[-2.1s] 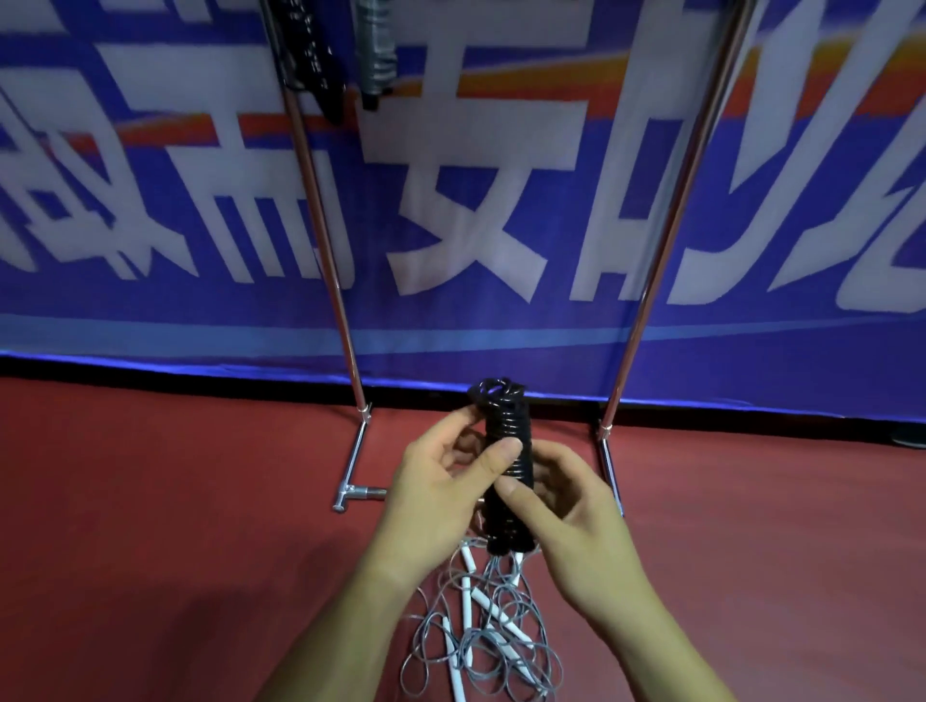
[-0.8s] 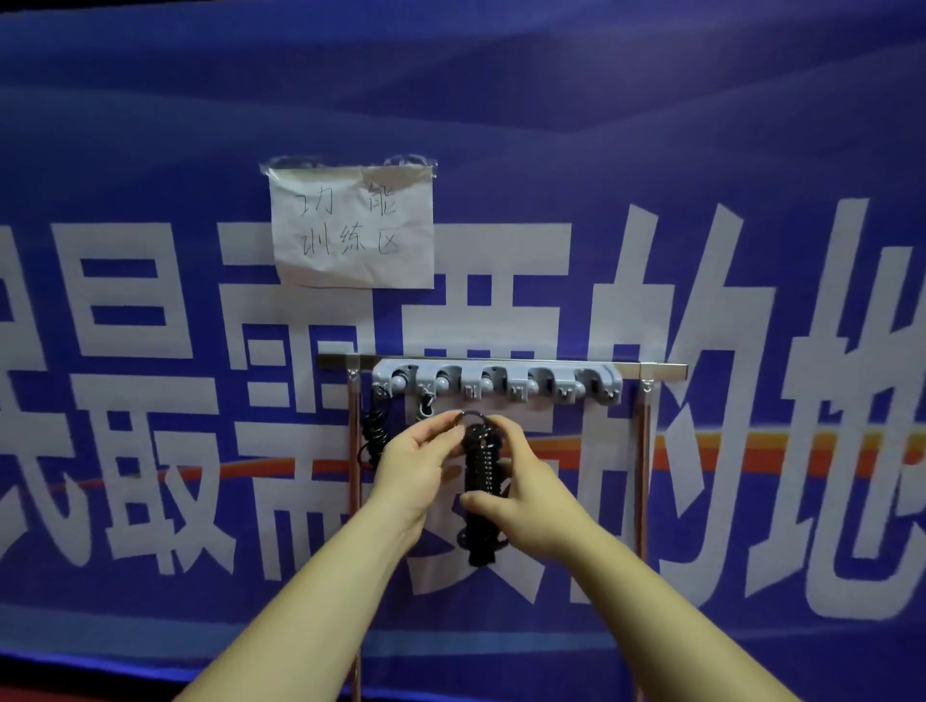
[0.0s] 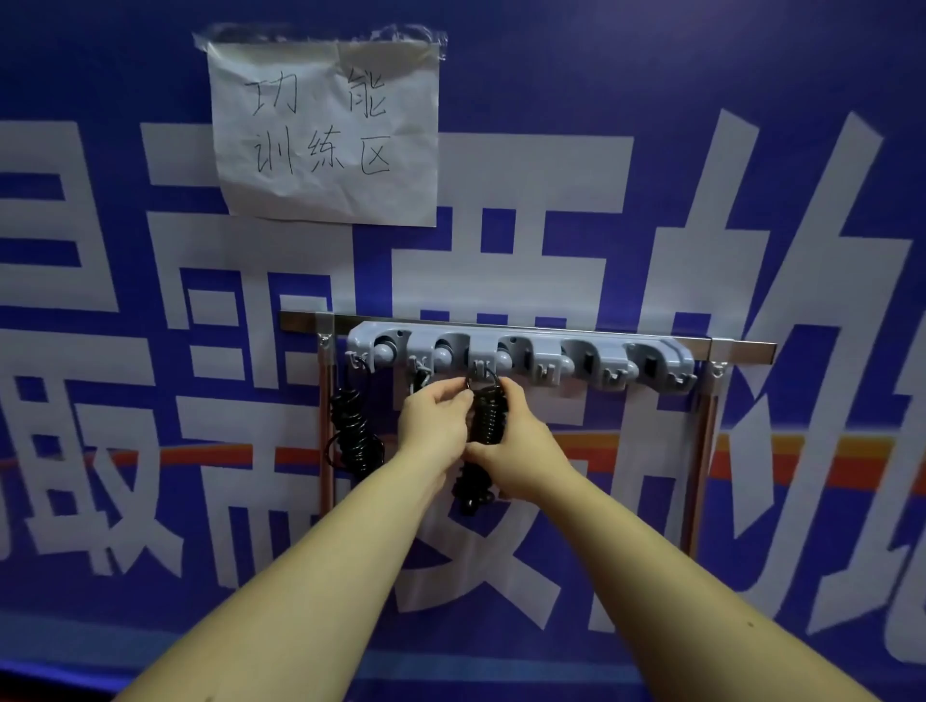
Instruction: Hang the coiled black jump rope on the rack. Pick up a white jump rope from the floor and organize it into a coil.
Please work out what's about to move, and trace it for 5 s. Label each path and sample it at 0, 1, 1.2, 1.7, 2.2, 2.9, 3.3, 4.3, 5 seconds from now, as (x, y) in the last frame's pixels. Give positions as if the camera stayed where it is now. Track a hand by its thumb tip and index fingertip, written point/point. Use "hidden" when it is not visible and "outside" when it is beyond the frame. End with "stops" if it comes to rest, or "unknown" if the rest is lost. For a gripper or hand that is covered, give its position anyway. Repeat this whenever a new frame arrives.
left hand: (468, 392)/(472, 379) outside outside outside outside outside outside outside outside
right hand: (462, 444)/(501, 371) outside outside outside outside outside outside outside outside

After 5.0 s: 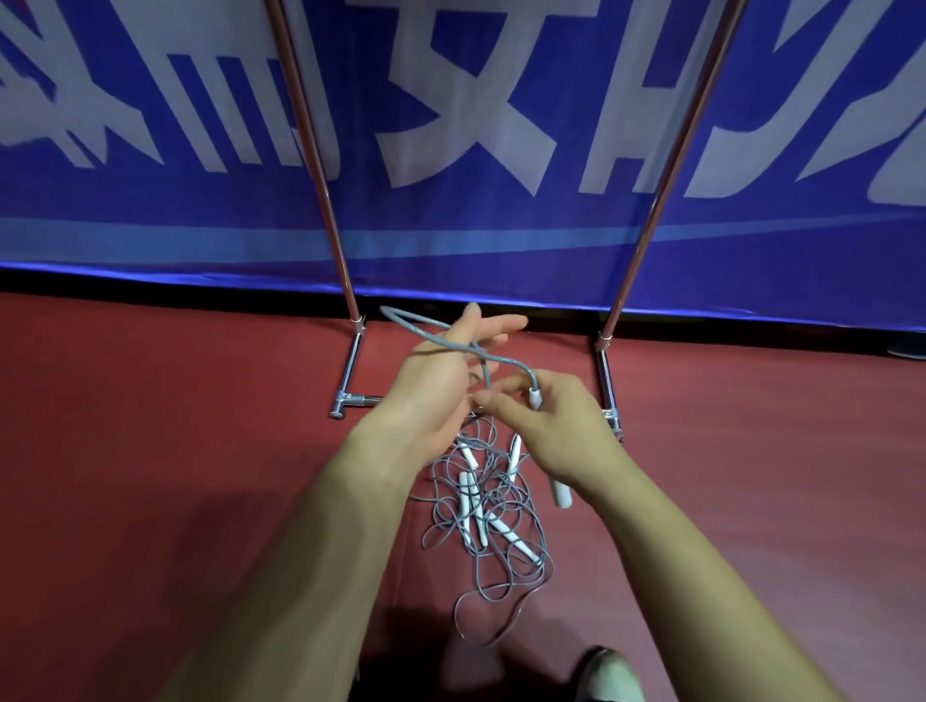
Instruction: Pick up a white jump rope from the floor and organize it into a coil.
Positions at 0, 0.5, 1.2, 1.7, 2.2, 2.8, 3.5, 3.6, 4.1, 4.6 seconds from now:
white-handled jump rope with gray cord: (514, 376) (559, 355) (511, 370) (546, 374) (511, 378) (587, 325) (608, 324) (590, 340) (518, 378) (555, 344)
left hand: (477, 306)/(528, 326) (466, 366)/(457, 393) (483, 314)/(482, 305) (459, 379)/(463, 396) (452, 306)/(473, 315) (491, 443)/(483, 436) (473, 397)/(470, 418) (467, 374)/(460, 378) (454, 313)/(461, 315) (473, 382)/(494, 379)
right hand: (479, 395)/(487, 411) (564, 310)/(559, 324) (514, 336)/(525, 364) (543, 373)/(540, 390) (472, 400)/(488, 423) (587, 296)/(580, 307) (598, 325)/(588, 334) (597, 357)/(592, 372) (491, 406)/(492, 402) (532, 340)/(538, 347)

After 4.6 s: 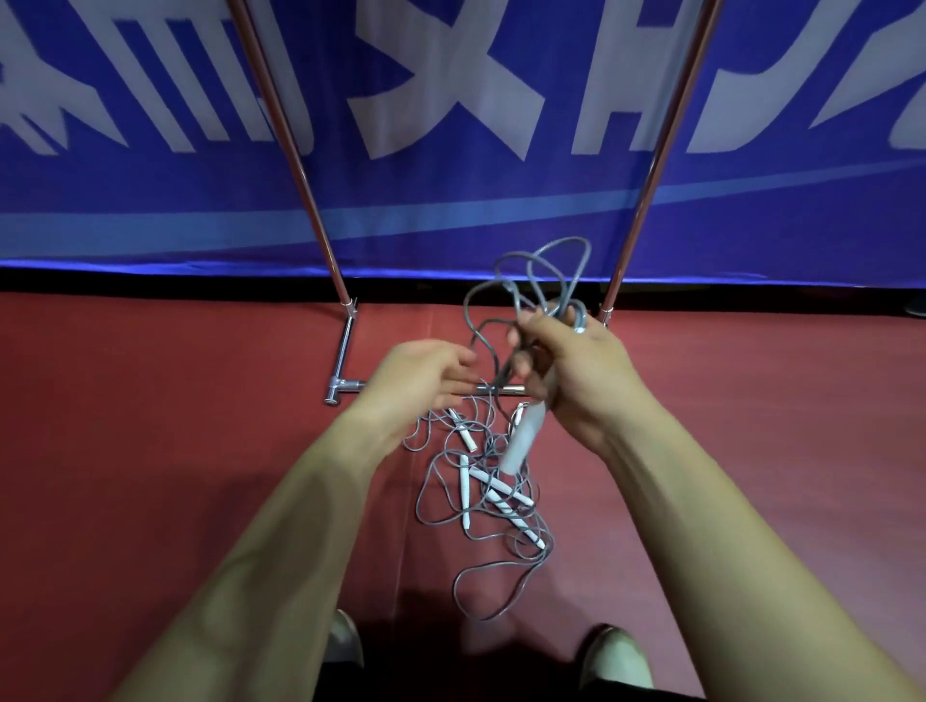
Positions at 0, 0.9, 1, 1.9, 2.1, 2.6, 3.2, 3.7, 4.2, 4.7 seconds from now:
white-handled jump rope with gray cord: (535, 321) (505, 359) (532, 335) (566, 294) (550, 291) (493, 373) (546, 301) (602, 306) (518, 344) (554, 293)
left hand: (457, 366)/(479, 361) (427, 291)/(445, 292) (425, 303)/(453, 297) (521, 430)/(526, 450) (469, 394)/(462, 431) (444, 276)/(446, 291) (506, 352)/(515, 322) (466, 379)/(475, 405) (445, 286)/(461, 304) (502, 371)/(518, 358)
right hand: (515, 318)/(521, 325) (478, 387)/(497, 386) (497, 348)/(509, 348) (546, 256)/(552, 267) (532, 295)/(537, 306) (458, 405)/(489, 408) (533, 286)/(531, 313) (596, 290)/(603, 303) (494, 363)/(496, 365) (536, 286)/(535, 292)

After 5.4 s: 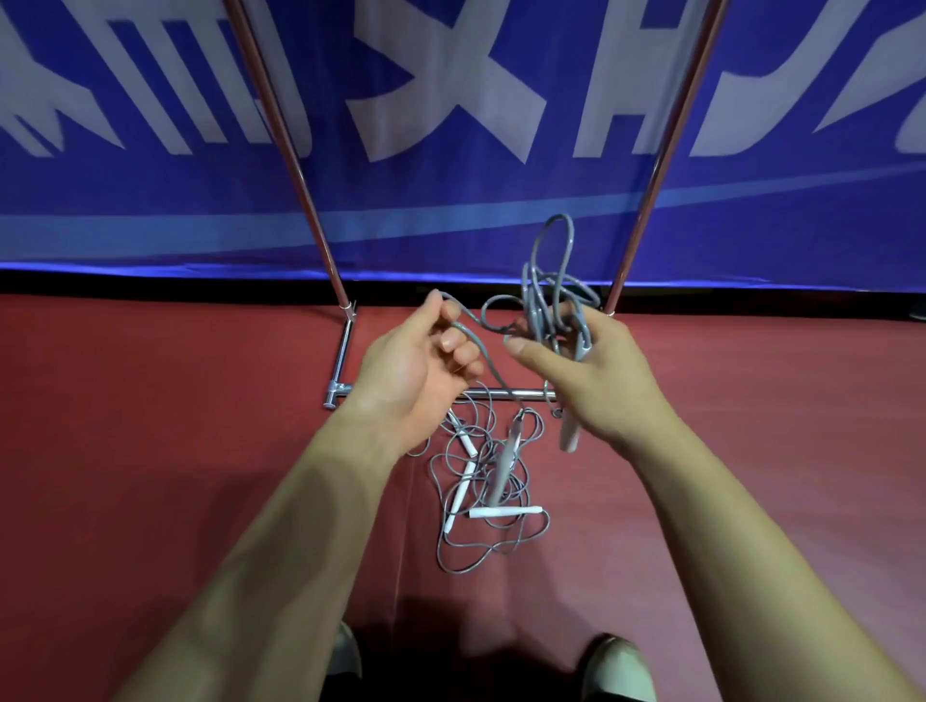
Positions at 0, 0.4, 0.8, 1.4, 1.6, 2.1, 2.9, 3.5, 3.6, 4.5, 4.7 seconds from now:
white-handled jump rope with gray cord: (547, 321) (526, 328) (562, 321) (526, 376) (461, 424) (465, 440) (520, 426) (487, 438) (485, 437) (482, 443) (472, 451)
left hand: (444, 294)/(456, 319) (425, 277)/(464, 277) (531, 418)/(542, 404) (492, 335)/(502, 347) (466, 331)/(475, 350) (502, 355)/(495, 377) (489, 336)/(518, 352) (495, 352)/(522, 366) (494, 353)/(522, 368) (530, 425)/(524, 442) (510, 425)/(498, 444)
right hand: (509, 349)/(523, 340) (505, 340)/(515, 354) (561, 299)/(555, 316) (564, 290)/(542, 343) (552, 322)/(552, 411) (548, 327)/(545, 370) (524, 333)/(514, 315) (517, 346)/(497, 316) (516, 345)/(497, 322) (538, 350)/(515, 341) (532, 358)/(509, 357)

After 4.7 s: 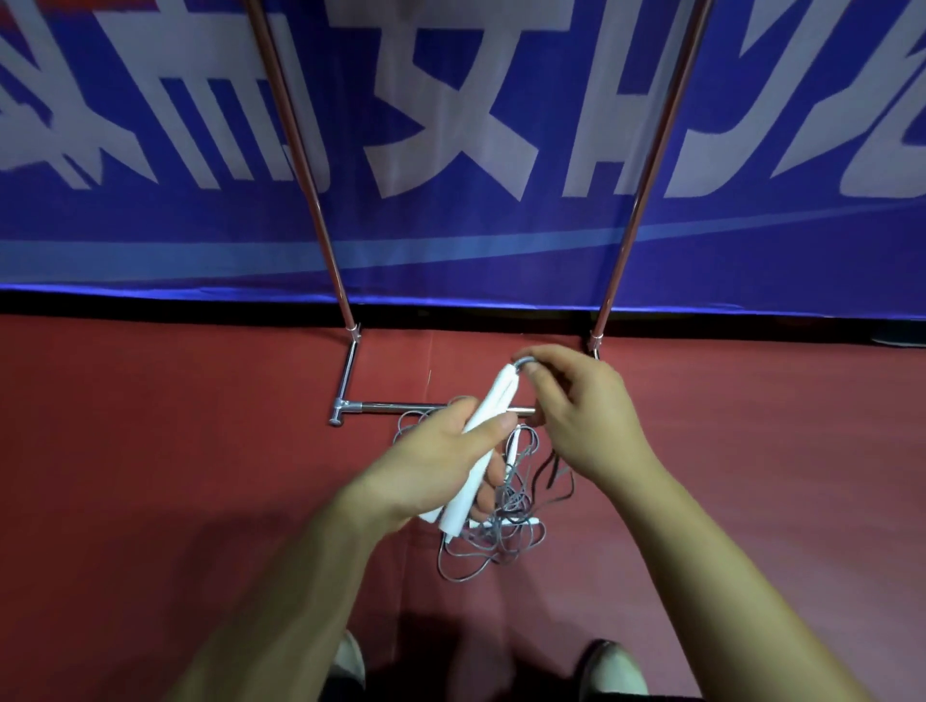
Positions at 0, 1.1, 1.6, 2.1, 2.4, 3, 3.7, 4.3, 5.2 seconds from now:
white-handled jump rope with gray cord: (480, 441) (477, 389) (465, 459) (476, 385) (452, 464) (461, 400) (461, 416) (496, 470) (503, 467)
left hand: (512, 419)/(502, 437) (517, 408)/(488, 408) (440, 461)/(436, 454) (482, 416)/(466, 413) (436, 463)/(431, 460) (445, 432)/(440, 423) (445, 459)/(429, 450) (454, 465)/(467, 466) (455, 483)/(458, 485)
right hand: (530, 364)/(510, 363) (539, 336)/(523, 343) (487, 438)/(499, 454) (489, 395)/(493, 431) (463, 451)/(476, 463) (495, 432)/(478, 362) (480, 431)/(458, 424) (477, 431)/(511, 455) (496, 440)/(506, 452)

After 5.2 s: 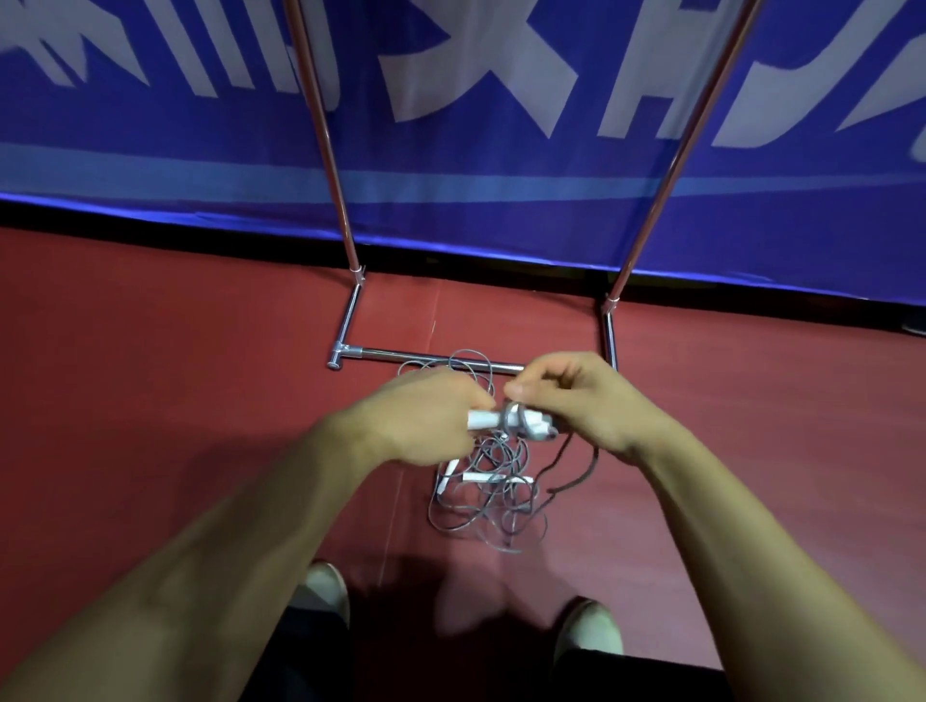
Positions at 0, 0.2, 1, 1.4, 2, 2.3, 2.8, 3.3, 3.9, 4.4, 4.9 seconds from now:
white-handled jump rope with gray cord: (509, 421) (480, 349) (481, 342) (490, 446) (478, 330) (477, 418) (517, 362) (478, 436) (495, 349) (498, 346) (511, 432)
left hand: (456, 433)/(458, 435) (446, 382)/(448, 382) (449, 374)/(447, 372) (450, 436)/(457, 439) (460, 366)/(465, 339) (451, 410)/(451, 405) (519, 415)/(498, 411) (458, 445)/(463, 435) (527, 353)/(488, 376) (501, 321)/(478, 373) (514, 388)/(484, 461)
right hand: (504, 391)/(514, 405) (490, 366)/(494, 399) (484, 374)/(499, 406) (483, 427)/(511, 434) (479, 381)/(485, 405) (487, 407)/(478, 404) (508, 363)/(515, 377) (481, 445)/(498, 450) (500, 379)/(512, 415) (484, 393)/(500, 409) (526, 392)/(525, 383)

